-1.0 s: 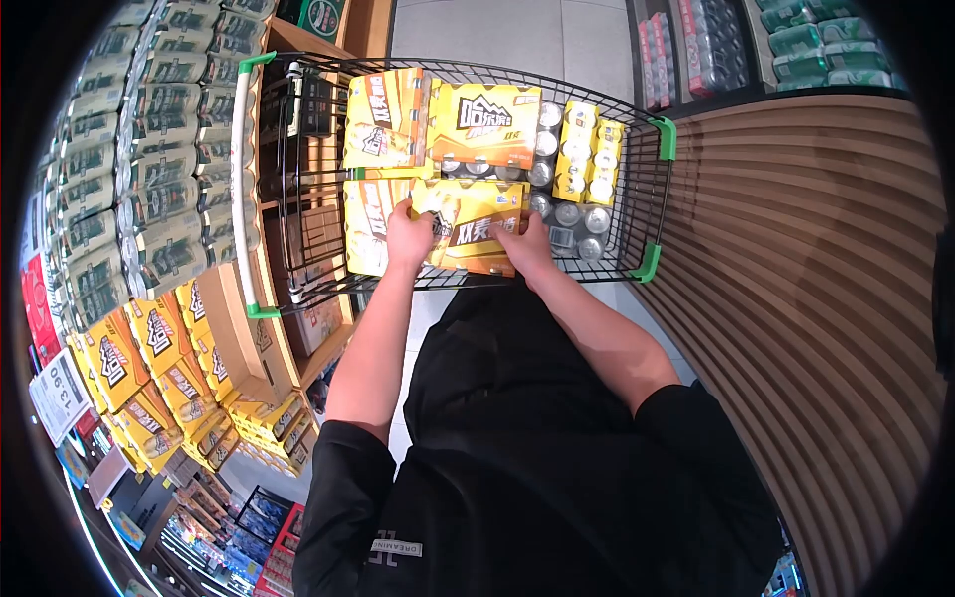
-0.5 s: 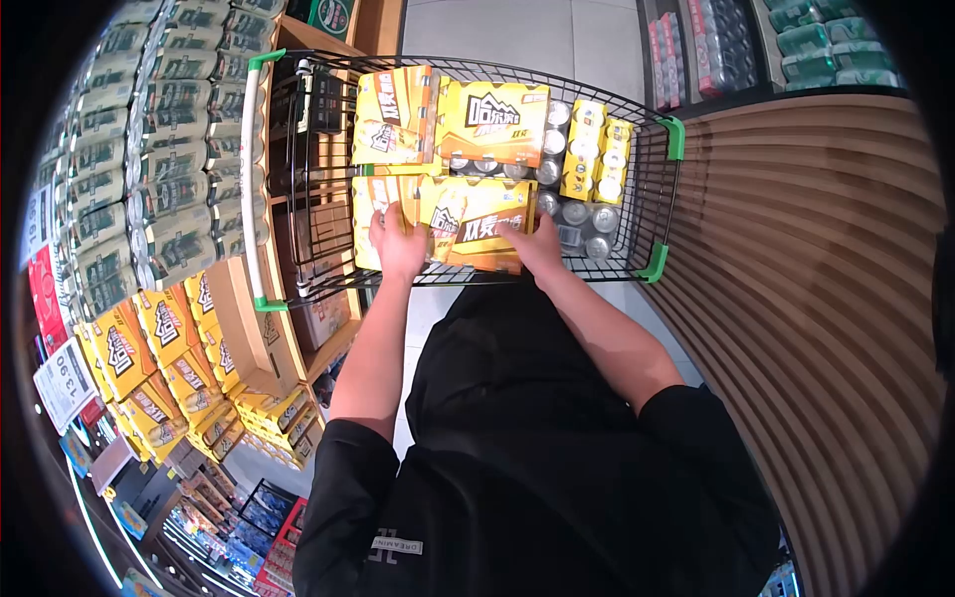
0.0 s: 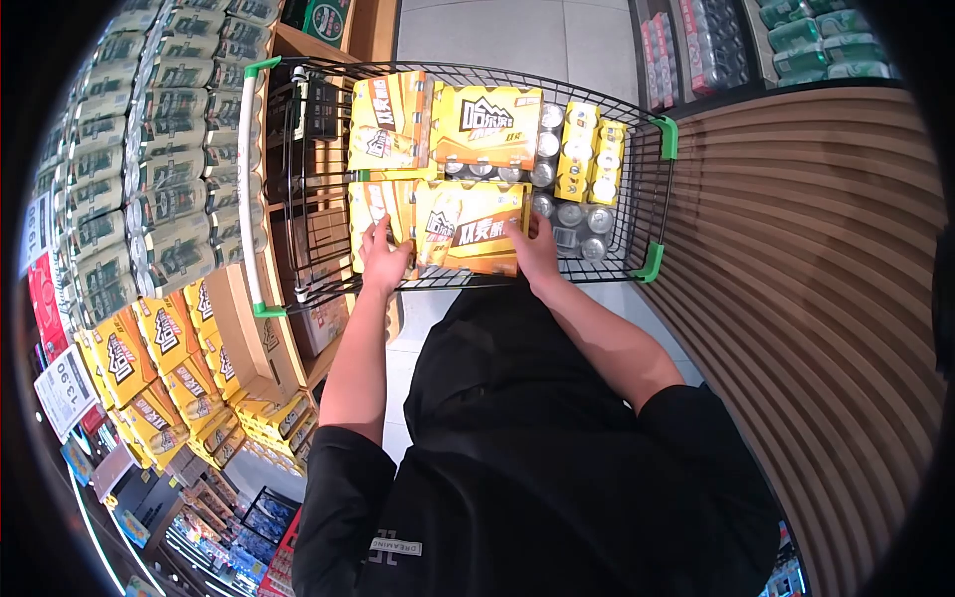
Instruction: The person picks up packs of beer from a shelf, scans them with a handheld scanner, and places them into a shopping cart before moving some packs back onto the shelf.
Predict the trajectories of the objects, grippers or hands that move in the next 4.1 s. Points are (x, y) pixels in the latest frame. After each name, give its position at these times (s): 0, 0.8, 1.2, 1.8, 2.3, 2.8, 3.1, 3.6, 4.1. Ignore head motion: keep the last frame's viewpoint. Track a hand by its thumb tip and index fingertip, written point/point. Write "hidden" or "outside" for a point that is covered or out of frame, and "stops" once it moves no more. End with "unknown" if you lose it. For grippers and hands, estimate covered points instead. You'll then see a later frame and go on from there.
yellow beer six-pack: (576, 152) (576, 152) (576, 152) (585, 137) (588, 139) (590, 151) (561, 189) (499, 230) (457, 239)
black handheld barcode scanner: hidden hidden hidden (598, 376) (586, 381) (603, 368) (655, 348) (644, 320) (633, 319)
left hand: (411, 244)/(385, 217) (412, 253)/(386, 223) (483, 205)/(486, 189) (601, 174)/(553, 151) (601, 172)/(567, 159) (594, 174)/(567, 155) (541, 207)/(530, 182) (456, 259)/(462, 227) (405, 268)/(420, 228)
right hand: (506, 224)/(526, 213) (530, 233)/(550, 221) (624, 321)/(630, 325) (591, 378)/(583, 387) (576, 378)/(581, 393) (597, 371)/(597, 381) (648, 365)/(645, 362) (644, 353)/(637, 336) (631, 360)/(624, 339)

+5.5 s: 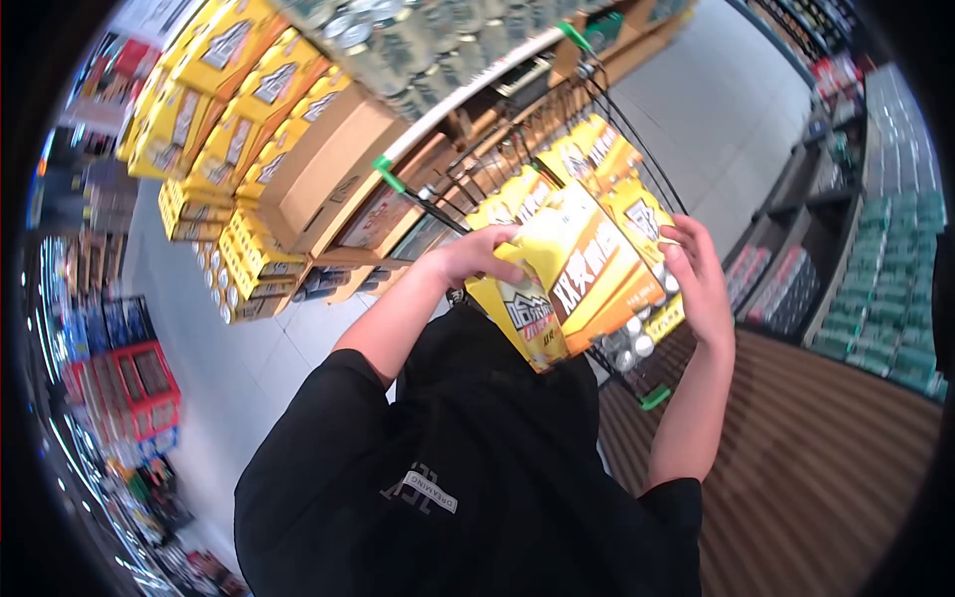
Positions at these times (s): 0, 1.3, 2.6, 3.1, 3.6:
yellow beer six-pack: (564, 279) (245, 178) (267, 173) stops
left hand: (521, 280)/(542, 251) (231, 201)/(231, 200) (251, 204)/(249, 209) (250, 199)/(252, 207) (251, 194)/(245, 210)
right hand: (666, 246)/(674, 217) (250, 167)/(248, 135) (295, 166)/(291, 138) (294, 169)/(300, 156) (292, 166)/(301, 135)

